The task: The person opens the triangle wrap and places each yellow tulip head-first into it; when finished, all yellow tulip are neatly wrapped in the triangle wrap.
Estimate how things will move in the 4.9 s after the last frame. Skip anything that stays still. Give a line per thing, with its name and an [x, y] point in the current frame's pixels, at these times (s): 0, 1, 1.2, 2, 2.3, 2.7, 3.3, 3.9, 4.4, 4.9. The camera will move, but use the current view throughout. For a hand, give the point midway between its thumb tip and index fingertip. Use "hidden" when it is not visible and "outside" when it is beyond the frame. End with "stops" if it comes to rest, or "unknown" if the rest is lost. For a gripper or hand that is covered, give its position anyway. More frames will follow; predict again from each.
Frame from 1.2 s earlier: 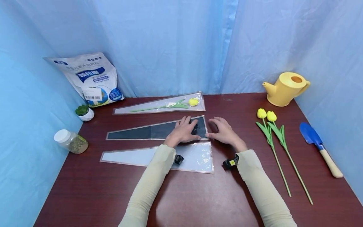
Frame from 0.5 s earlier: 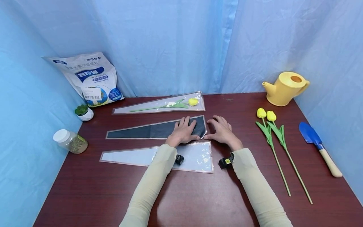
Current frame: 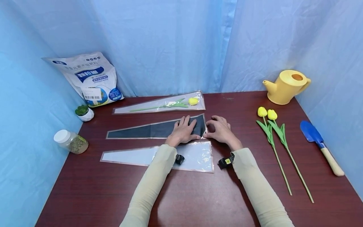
right hand: [207, 128] [208, 122] [207, 121] [205, 115] [204, 116] [202, 118] [201, 115] [202, 115] [204, 120] [207, 121]

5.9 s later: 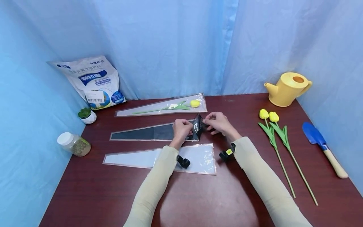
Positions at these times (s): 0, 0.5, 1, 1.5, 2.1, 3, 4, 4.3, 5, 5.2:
yellow tulip with green stem: [288, 149] [288, 149] [288, 149] [288, 149] [288, 149] [289, 148] [295, 144] [293, 139] [282, 132] [278, 130]
right hand: [208, 120] [227, 115] [260, 117] [285, 128] [291, 148] [292, 153] [291, 149] [293, 143] [279, 135] [275, 133]

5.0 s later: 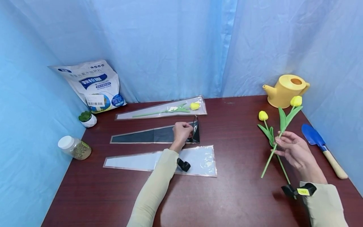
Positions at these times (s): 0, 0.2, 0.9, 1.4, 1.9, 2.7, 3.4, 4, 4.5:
yellow tulip with green stem: [281, 134] [277, 132] [266, 125] [261, 122] [251, 119] [238, 115] [241, 115] [229, 117] [227, 118]
right hand: [279, 137] [275, 134] [263, 126] [257, 121] [247, 118] [235, 114] [238, 114] [227, 116] [232, 113]

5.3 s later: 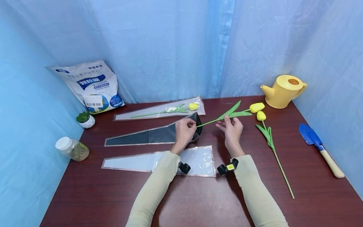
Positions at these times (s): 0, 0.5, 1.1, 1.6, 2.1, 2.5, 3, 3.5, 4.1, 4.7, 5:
yellow tulip with green stem: [217, 120] [209, 123] [203, 123] [199, 124] [198, 125] [198, 125] [196, 126] [199, 126] [199, 126] [189, 126] [189, 125]
left hand: [198, 124] [199, 124] [198, 123] [200, 123] [200, 123] [200, 122] [201, 122] [203, 123] [202, 120] [191, 124] [191, 128]
right hand: [227, 115] [222, 116] [222, 117] [216, 119] [218, 120] [219, 119] [216, 121] [210, 123] [210, 124] [212, 122] [213, 122]

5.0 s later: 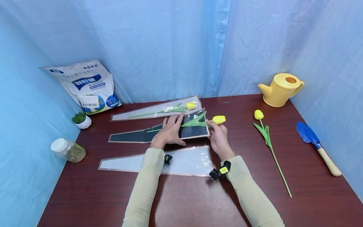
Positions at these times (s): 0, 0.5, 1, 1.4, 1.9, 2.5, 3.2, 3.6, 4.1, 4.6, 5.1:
black triangular flower wrap: [155, 134] [155, 134] [155, 135] [155, 135] [155, 134] [154, 134] [154, 126] [155, 125] [154, 126] [161, 126] [161, 126]
yellow tulip with green stem: [186, 125] [186, 125] [185, 125] [182, 126] [180, 127] [178, 128] [176, 125] [176, 124] [175, 124] [165, 124] [165, 124]
white triangular flower wrap: [166, 165] [166, 165] [166, 165] [166, 165] [166, 165] [166, 165] [166, 165] [166, 165] [166, 165] [166, 165] [157, 163]
left hand: [188, 127] [187, 125] [187, 125] [187, 124] [187, 124] [186, 123] [185, 122] [185, 121] [182, 122] [181, 138] [195, 154]
right hand: [211, 121] [214, 118] [222, 115] [217, 118] [212, 118] [208, 121] [207, 125] [207, 125] [210, 125] [216, 137] [216, 155]

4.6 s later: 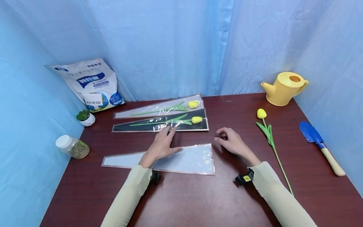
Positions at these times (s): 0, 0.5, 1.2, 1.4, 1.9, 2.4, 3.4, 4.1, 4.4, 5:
left hand: [183, 136] [196, 152] [203, 155] [204, 155] [204, 155] [204, 153] [204, 145] [200, 150] stops
right hand: [218, 135] [217, 153] [215, 160] [215, 160] [214, 158] [208, 153] [204, 138] [202, 140] [200, 139] [203, 141]

